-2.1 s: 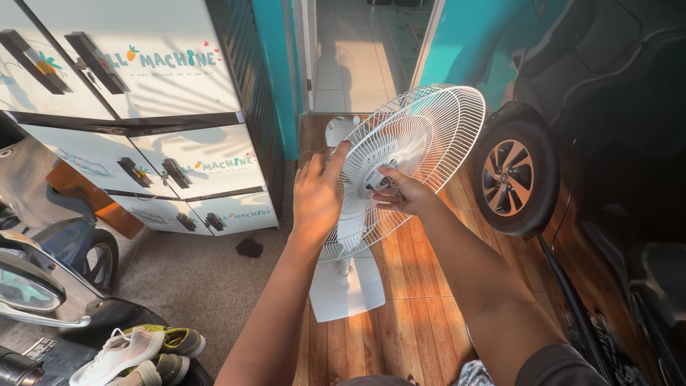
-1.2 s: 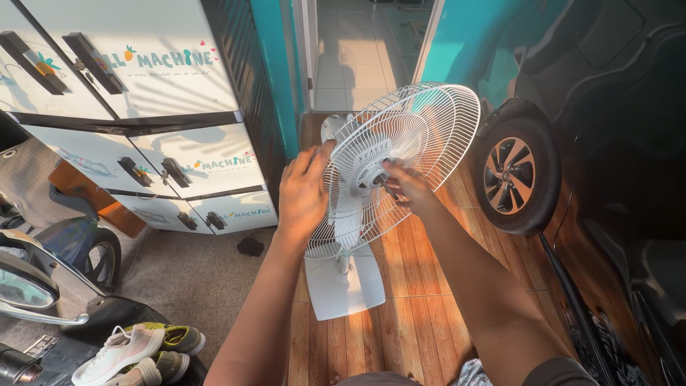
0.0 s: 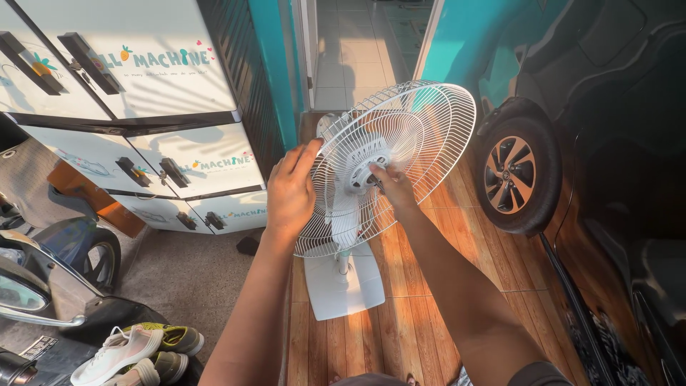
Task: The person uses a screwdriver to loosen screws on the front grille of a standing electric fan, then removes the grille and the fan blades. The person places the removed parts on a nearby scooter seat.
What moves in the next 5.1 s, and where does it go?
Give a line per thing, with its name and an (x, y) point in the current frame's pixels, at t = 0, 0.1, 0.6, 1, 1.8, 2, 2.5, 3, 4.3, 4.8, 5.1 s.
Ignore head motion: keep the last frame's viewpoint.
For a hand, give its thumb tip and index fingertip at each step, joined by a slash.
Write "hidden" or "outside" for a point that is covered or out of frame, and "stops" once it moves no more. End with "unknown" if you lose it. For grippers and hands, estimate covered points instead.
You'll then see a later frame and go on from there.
right hand: (371, 167)/(376, 173) (373, 169)/(372, 179) (360, 171)/(373, 169) (355, 187)/(379, 163) (361, 168)/(377, 171) (357, 184)/(383, 167) (373, 164)/(377, 172) (359, 184)/(385, 167) (380, 163)/(378, 173) (364, 172)/(381, 170) (366, 174)/(387, 165)

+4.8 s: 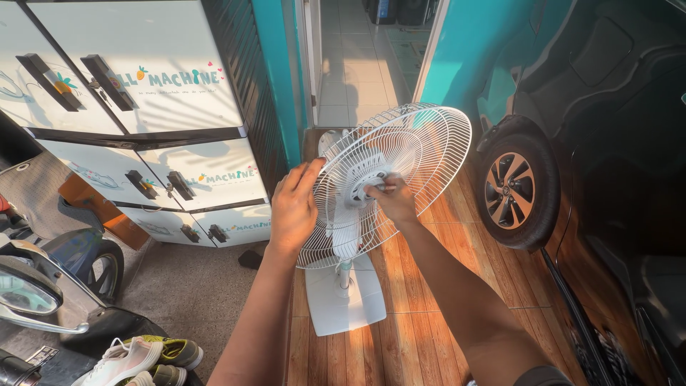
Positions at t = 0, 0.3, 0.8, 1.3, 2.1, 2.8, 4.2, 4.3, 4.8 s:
right hand: (365, 188)/(382, 185) (367, 189)/(388, 181) (369, 178)/(369, 187) (376, 180)/(379, 188) (381, 178)/(386, 182) (389, 180)/(393, 180) (391, 180)/(386, 186) (388, 184)/(384, 190) (396, 179)/(391, 186)

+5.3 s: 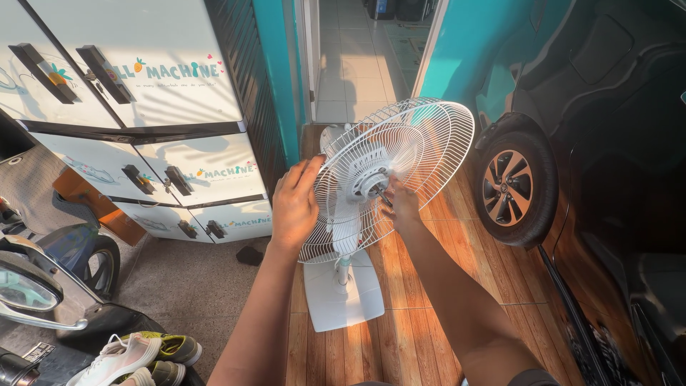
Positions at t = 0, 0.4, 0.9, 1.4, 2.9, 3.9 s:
white wire fan grille: (385, 178) (385, 178) (386, 177) (384, 178) (392, 182) (421, 209)
white plastic locking nut: (375, 186) (376, 184) (378, 183) (404, 206) (437, 167) (481, 157)
left hand: (310, 183)/(319, 157) (308, 183)/(319, 156) (310, 182)/(320, 156) (309, 183)/(319, 156) (301, 198)/(294, 196) (319, 253)/(315, 250)
right hand: (394, 177)/(388, 182) (393, 176)/(396, 167) (371, 183)/(386, 173) (394, 214)/(412, 193) (435, 172)/(484, 146) (472, 165)/(508, 142)

